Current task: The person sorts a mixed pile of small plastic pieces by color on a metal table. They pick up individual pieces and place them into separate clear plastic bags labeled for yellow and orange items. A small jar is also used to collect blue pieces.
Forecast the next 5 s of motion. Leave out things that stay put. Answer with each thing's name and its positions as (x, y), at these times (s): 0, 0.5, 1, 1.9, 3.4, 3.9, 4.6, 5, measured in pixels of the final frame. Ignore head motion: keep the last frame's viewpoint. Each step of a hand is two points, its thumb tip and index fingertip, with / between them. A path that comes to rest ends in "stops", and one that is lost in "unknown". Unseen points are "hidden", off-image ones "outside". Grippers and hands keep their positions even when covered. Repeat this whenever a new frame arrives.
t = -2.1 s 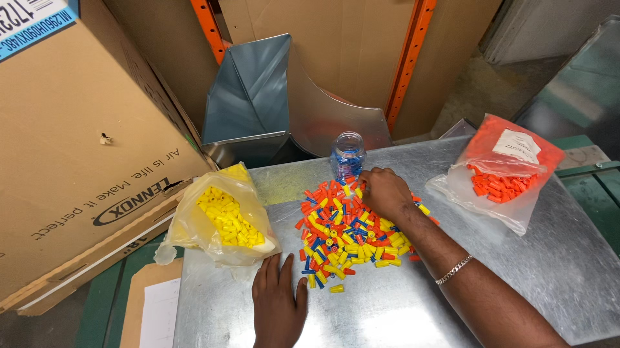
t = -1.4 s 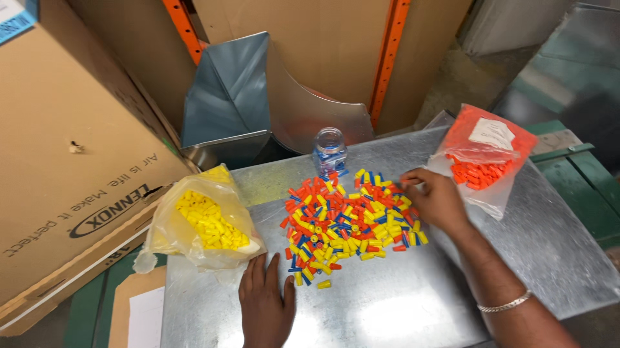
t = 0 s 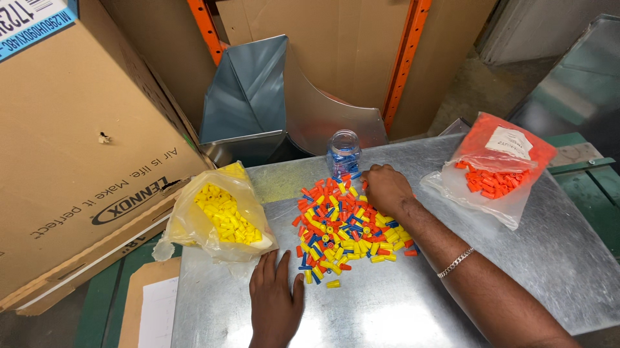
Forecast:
orange wire connector: (365, 185) (368, 178) (466, 172) hidden hidden hidden hidden hidden
yellow wire connector: hidden hidden hidden hidden hidden (380, 218) (270, 217) hidden
right hand: (367, 188)/(362, 178) (369, 179)/(365, 181) (480, 177)/(472, 171) (354, 185)/(348, 180) (405, 198)/(402, 194) (380, 222)/(377, 215) (274, 219)/(272, 216) (259, 219)/(251, 214)

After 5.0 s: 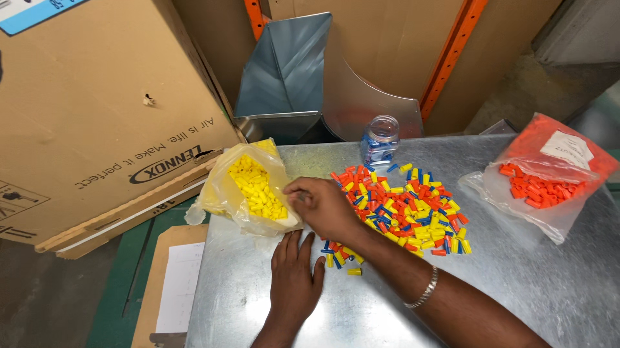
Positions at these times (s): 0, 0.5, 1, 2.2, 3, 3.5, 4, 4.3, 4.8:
yellow wire connector: hidden hidden hidden hidden (378, 175) (309, 211) hidden hidden hidden
right hand: (290, 197)/(282, 191) (400, 186)/(396, 176) (394, 184)/(394, 179) (347, 186)/(339, 189) (373, 176)/(375, 172) (312, 207)/(311, 207) (311, 209)/(303, 206) (379, 174)/(374, 173) (391, 182)/(386, 175)

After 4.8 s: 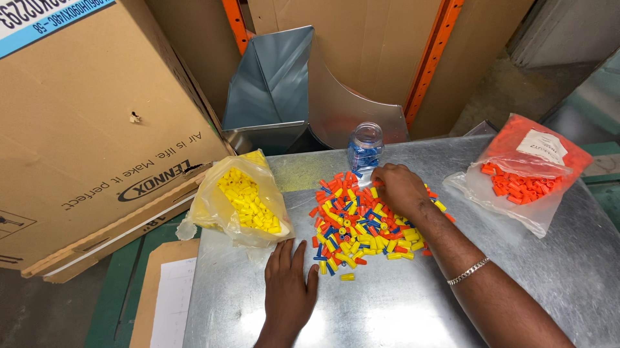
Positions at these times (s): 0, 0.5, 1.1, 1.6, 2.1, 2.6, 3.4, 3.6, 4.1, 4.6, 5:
orange wire connector: (375, 184) (482, 185) hidden hidden hidden hidden hidden hidden hidden hidden hidden
yellow wire connector: hidden hidden hidden (379, 207) (375, 188) (255, 219) hidden hidden hidden hidden hidden
orange wire connector: hidden hidden hidden hidden hidden hidden hidden (354, 189) (387, 185) (523, 185) hidden
right hand: (378, 187)/(373, 181) (480, 188)/(486, 179) (405, 201)/(403, 191) (384, 207)/(377, 203) (376, 193)/(375, 186) (253, 219)/(254, 211) (359, 192)/(349, 180) (356, 194)/(351, 182) (385, 183)/(386, 183) (533, 194)/(522, 174) (398, 197)/(391, 188)

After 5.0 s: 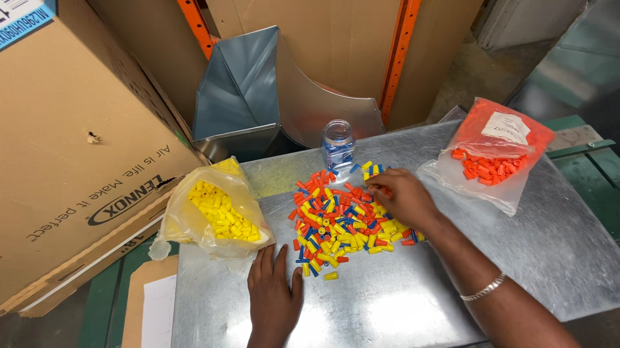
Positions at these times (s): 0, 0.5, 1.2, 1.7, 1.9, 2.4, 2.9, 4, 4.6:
orange wire connector: hidden (350, 183) (469, 164) hidden hidden hidden hidden hidden hidden
orange wire connector: hidden hidden hidden hidden (353, 193) (357, 189) (501, 166) hidden hidden
orange wire connector: hidden hidden hidden hidden hidden hidden hidden (390, 183) (518, 162)
right hand: (374, 190)/(366, 182) (351, 179)/(345, 184) (477, 174)/(468, 158) (366, 193)/(354, 188) (356, 197)/(349, 188) (355, 192)/(355, 188) (496, 165)/(495, 165) (385, 186)/(383, 181) (512, 162)/(513, 164)

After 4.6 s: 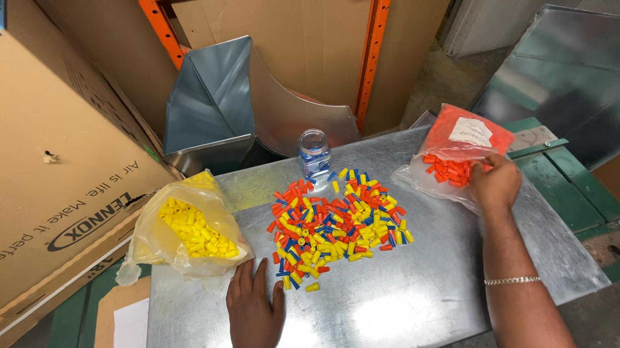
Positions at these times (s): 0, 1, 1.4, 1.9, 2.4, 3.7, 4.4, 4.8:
orange wire connector: hidden (369, 189) (427, 177) hidden hidden hidden hidden hidden
yellow wire connector: hidden hidden hidden hidden hidden hidden (331, 187) (246, 253)
right hand: (478, 163)/(479, 165) (370, 189)/(367, 183) (426, 176)/(423, 174) (441, 173)/(432, 166) (394, 193)/(388, 189) (322, 205)/(314, 201) (333, 194)/(327, 182) (244, 248)/(248, 245)

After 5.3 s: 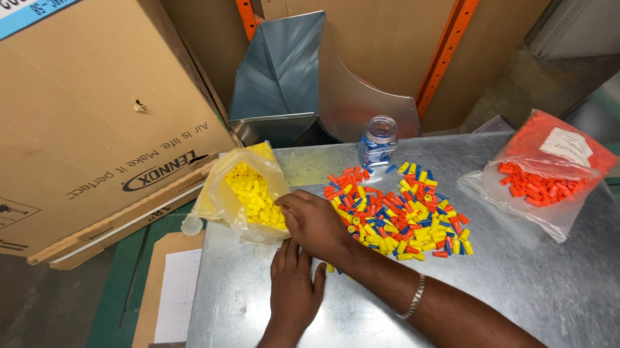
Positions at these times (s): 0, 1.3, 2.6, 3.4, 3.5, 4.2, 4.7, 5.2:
yellow wire connector: hidden hidden hidden (402, 209) (377, 216) hidden hidden hidden
right hand: (285, 210)/(277, 202) (359, 174)/(358, 171) (428, 224)/(419, 208) (402, 217)/(399, 208) (376, 224)/(374, 216) (294, 226)/(286, 218) (411, 238)/(407, 233) (411, 267)/(404, 260)

